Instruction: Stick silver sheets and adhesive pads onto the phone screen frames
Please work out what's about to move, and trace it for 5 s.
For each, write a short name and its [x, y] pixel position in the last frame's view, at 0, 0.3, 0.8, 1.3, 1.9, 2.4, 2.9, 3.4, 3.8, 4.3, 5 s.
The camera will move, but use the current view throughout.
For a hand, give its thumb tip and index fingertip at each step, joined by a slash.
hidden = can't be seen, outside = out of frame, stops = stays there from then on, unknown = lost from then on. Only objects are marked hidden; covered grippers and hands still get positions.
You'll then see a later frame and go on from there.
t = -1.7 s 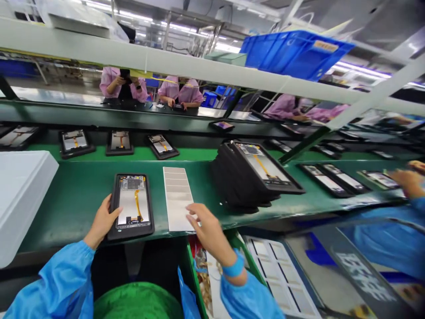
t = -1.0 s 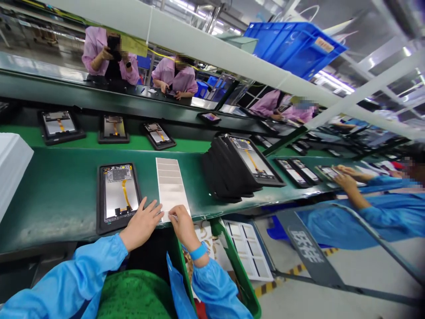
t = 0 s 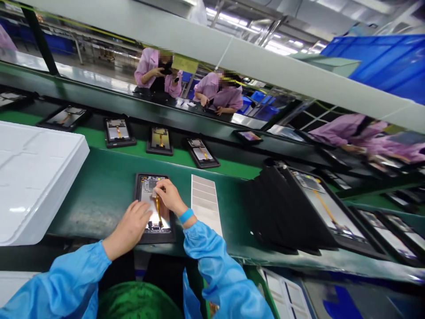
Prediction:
empty white plastic tray: [32, 173] [32, 173] [32, 173] [32, 173] [19, 172] outside outside outside outside [9, 291] [9, 291]
silver sheet with black edge: hidden hidden hidden hidden hidden [4, 201] [4, 201] [4, 201] [4, 201] [4, 201] [84, 235]
small gray adhesive pad: [153, 194] [149, 193] [150, 191] [151, 184] [150, 188] [150, 188] [150, 188] [150, 188] [150, 188] [150, 188] hidden
left hand: [147, 221]/[156, 215] [140, 207]/[149, 200] [149, 205]/[153, 195] [143, 209]/[146, 197] [33, 199]/[22, 199] outside outside outside outside outside [66, 236]/[64, 221]
right hand: [157, 189]/[156, 191] [153, 188]/[152, 191] [154, 187]/[154, 183] [154, 179]/[155, 179] [156, 245]/[153, 237] unknown

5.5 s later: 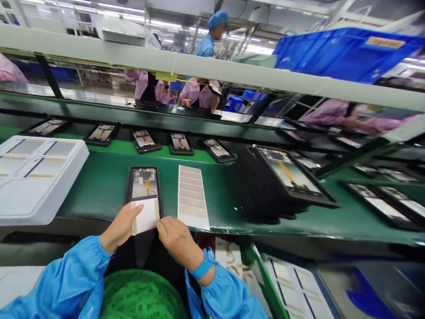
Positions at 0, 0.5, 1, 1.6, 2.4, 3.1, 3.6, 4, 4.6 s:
silver sheet with black edge: [145, 215] [160, 220] [167, 236] [178, 231] [128, 203] [146, 190] [145, 190] [145, 190] [143, 196]
tan backing strip: [157, 210] [158, 226] hidden hidden hidden hidden hidden hidden hidden
tan backing strip: [134, 222] [150, 225] [167, 227] hidden hidden hidden hidden hidden hidden
left hand: [147, 206]/[151, 202] [158, 205]/[163, 200] [162, 212]/[174, 212] [170, 218]/[180, 214] [124, 191]/[122, 189] [143, 182]/[141, 178] [142, 182]/[141, 179] [141, 182]/[141, 179] [139, 185]/[130, 177]
right hand: [162, 227]/[160, 232] [165, 239]/[157, 235] [183, 232]/[179, 234] [178, 249]/[181, 226] [153, 188]/[154, 189] [168, 173]/[167, 176] [156, 193]/[154, 189] [155, 197]/[153, 190] [154, 200]/[153, 191]

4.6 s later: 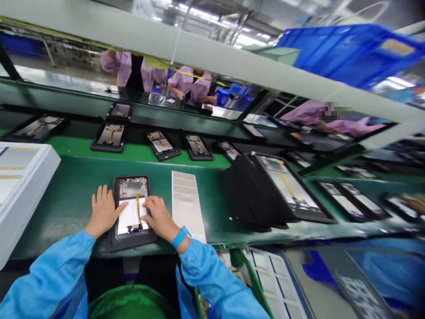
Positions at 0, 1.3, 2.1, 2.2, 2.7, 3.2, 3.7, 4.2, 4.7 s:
black screen frame with orange cable: [131, 211] hidden [94, 142] stops
black screen frame with orange cable: [198, 146] [206, 140] [136, 212] stops
silver sheet with black edge: [131, 215] hidden [94, 143] stops
small gray adhesive pad: hidden hidden hidden hidden [187, 235] [183, 236] [137, 197] [133, 196] [137, 192]
right hand: [144, 217]/[144, 206] [198, 147]/[200, 147] [215, 245]/[210, 244] [203, 239]/[198, 238] [181, 238]/[177, 234] [184, 235]/[181, 238] [139, 193]/[140, 195] [138, 192]/[137, 194] [142, 189]/[141, 186]

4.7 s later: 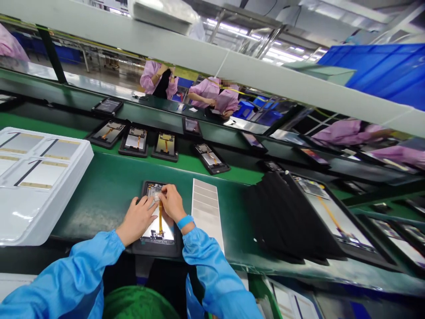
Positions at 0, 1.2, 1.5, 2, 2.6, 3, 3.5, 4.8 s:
silver sheet with black edge: [40, 174] [64, 180] [130, 230] [158, 262] [179, 264] outside [189, 300] [157, 217]
tan backing strip: hidden [78, 167] [144, 221] [222, 244] hidden hidden hidden hidden
tan backing strip: hidden [57, 199] [117, 241] [140, 271] [170, 276] [266, 301] hidden hidden
left hand: [155, 213]/[159, 202] [57, 177]/[53, 170] [130, 219]/[129, 215] [165, 249]/[168, 239] [181, 247]/[181, 228] [200, 274]/[217, 294] [189, 272]/[193, 260] [156, 199]/[152, 201]
right hand: [161, 194]/[161, 191] [153, 204]/[149, 198] [157, 242]/[145, 239] [216, 245]/[211, 244] [178, 305]/[170, 300] outside/[257, 315] outside/[189, 286] [185, 205]/[182, 205]

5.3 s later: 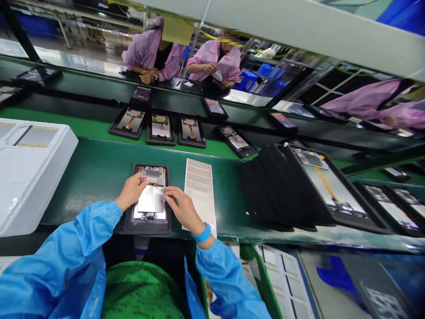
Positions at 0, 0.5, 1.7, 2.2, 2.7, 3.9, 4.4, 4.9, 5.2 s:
black screen frame with orange cable: [149, 198] [149, 198] [149, 201] [106, 119] hidden [116, 126] stops
black screen frame with orange cable: [191, 131] [191, 131] [191, 131] [191, 131] [218, 124] [145, 199] stops
silver sheet with black edge: [150, 199] [149, 200] [150, 204] [106, 120] hidden [116, 127] stops
left hand: [148, 182]/[146, 183] [147, 182]/[146, 184] [140, 193]/[133, 178] [99, 110]/[84, 111] unknown
right hand: [168, 197]/[163, 196] [160, 206]/[155, 200] [165, 210]/[165, 193] [231, 150]/[234, 148] [217, 138]/[220, 142] [215, 225]/[210, 221] [215, 223]/[212, 218] stops

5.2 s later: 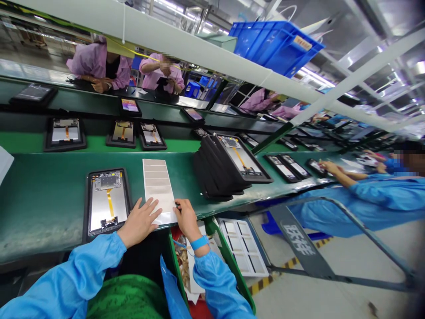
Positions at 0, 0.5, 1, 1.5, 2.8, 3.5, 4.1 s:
silver sheet with black edge: outside outside outside outside outside [34, 199] [105, 224]
small gray adhesive pad: [165, 204] [180, 204] [107, 192] [103, 185] hidden hidden hidden
left hand: [157, 226]/[163, 210] [159, 226]/[164, 209] [99, 215]/[108, 206] [97, 200]/[104, 190] outside [14, 195]/[21, 191] [100, 217]/[102, 208]
right hand: [177, 208]/[173, 203] [186, 200]/[184, 201] [111, 184]/[109, 186] [108, 183]/[106, 186] [96, 198]/[99, 192] [102, 220]/[91, 215] [132, 232]/[124, 231]

